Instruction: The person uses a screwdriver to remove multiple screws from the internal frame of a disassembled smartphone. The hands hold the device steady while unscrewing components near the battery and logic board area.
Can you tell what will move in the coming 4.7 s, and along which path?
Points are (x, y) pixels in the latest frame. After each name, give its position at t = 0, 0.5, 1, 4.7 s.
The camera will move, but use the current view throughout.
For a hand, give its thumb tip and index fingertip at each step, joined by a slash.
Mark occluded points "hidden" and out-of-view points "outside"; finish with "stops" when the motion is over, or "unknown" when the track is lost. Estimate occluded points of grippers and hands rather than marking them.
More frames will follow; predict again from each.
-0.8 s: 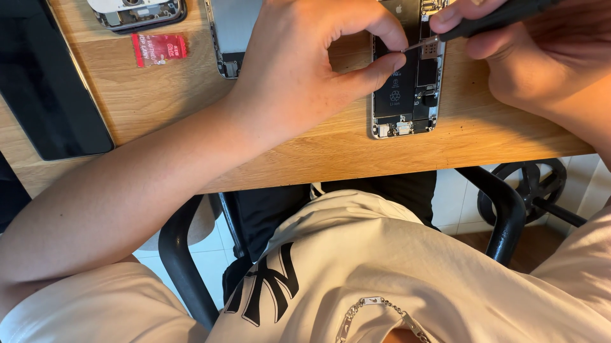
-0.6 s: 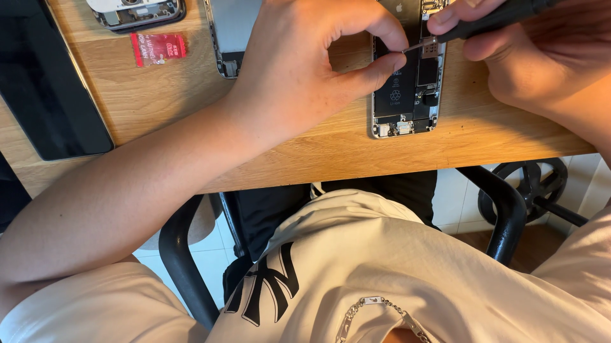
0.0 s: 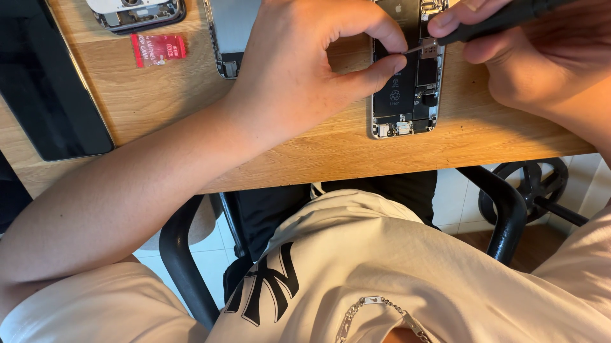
black precision screwdriver: (484, 27) (484, 26) (484, 29) (517, 58)
right hand: (475, 32)/(467, 26) (472, 29)/(470, 24) (477, 34)/(473, 24) (482, 68)/(488, 67)

